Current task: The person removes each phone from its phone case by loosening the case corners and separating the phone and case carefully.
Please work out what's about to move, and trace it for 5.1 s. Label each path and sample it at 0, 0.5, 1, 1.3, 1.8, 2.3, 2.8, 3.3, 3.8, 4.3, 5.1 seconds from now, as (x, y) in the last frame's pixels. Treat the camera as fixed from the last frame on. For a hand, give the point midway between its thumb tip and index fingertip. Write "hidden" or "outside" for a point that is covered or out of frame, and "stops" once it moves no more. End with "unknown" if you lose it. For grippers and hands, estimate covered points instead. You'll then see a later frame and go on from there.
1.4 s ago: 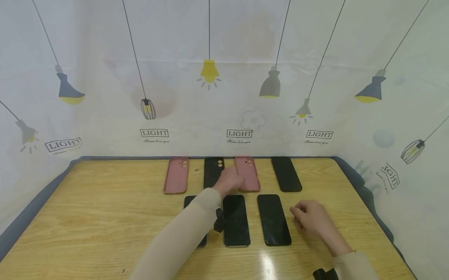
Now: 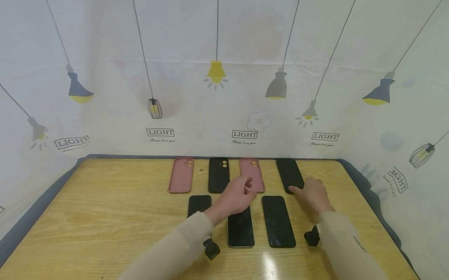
black smartphone: (290, 175) (291, 175) (289, 175) (288, 174) (276, 173) (262, 180) (252, 186) (250, 197) (252, 204) stops
black phone case: (290, 175) (291, 175) (289, 175) (288, 174) (276, 173) (262, 180) (252, 186) (250, 197) (252, 204) stops
left hand: (252, 181) (253, 187) (250, 187) (248, 187) (247, 185) (248, 183) (247, 195) (246, 202) (246, 209) (247, 210) (247, 206)
right hand: (294, 189) (295, 186) (297, 179) (295, 179) (284, 184) (269, 191) (260, 198) (259, 196) (263, 181) (268, 184) (269, 184)

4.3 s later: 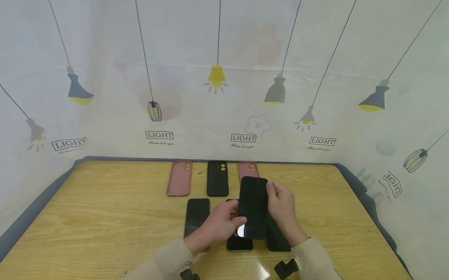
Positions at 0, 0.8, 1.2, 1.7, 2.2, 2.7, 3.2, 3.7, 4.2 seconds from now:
black smartphone: (253, 208) (252, 208) (254, 209) (250, 207) (245, 200) (241, 191) stops
black phone case: (253, 208) (252, 208) (254, 209) (250, 207) (245, 200) (241, 191) stops
left hand: (246, 214) (246, 210) (246, 210) (243, 210) (240, 202) (233, 199) stops
right hand: (267, 187) (267, 187) (265, 185) (263, 185) (252, 195) (248, 202) (250, 202) stops

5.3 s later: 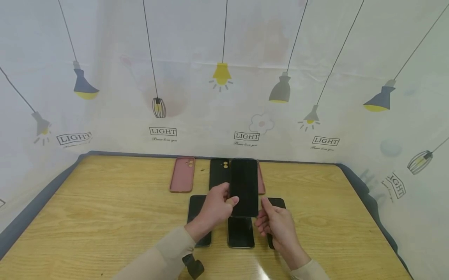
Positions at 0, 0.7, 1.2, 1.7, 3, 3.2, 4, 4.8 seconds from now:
black smartphone: (244, 187) (249, 191) (255, 189) (268, 189) (297, 201) (300, 203) (309, 218) (311, 224)
black phone case: (244, 187) (235, 182) (239, 185) (249, 185) (264, 181) (266, 179) (275, 171) (275, 172)
left hand: (237, 195) (237, 198) (244, 196) (248, 197) (255, 188) (257, 186) (266, 178) (265, 181)
right hand: (259, 204) (255, 213) (260, 208) (271, 206) (302, 216) (306, 220) (316, 232) (318, 237)

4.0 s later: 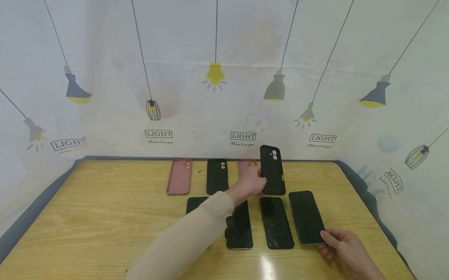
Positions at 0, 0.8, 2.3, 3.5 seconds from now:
black phone case: (272, 170) (272, 171) (278, 176) (279, 178)
left hand: (264, 178) (262, 180) (271, 183) (272, 185)
right hand: (315, 231) (318, 235) (319, 218) (294, 200)

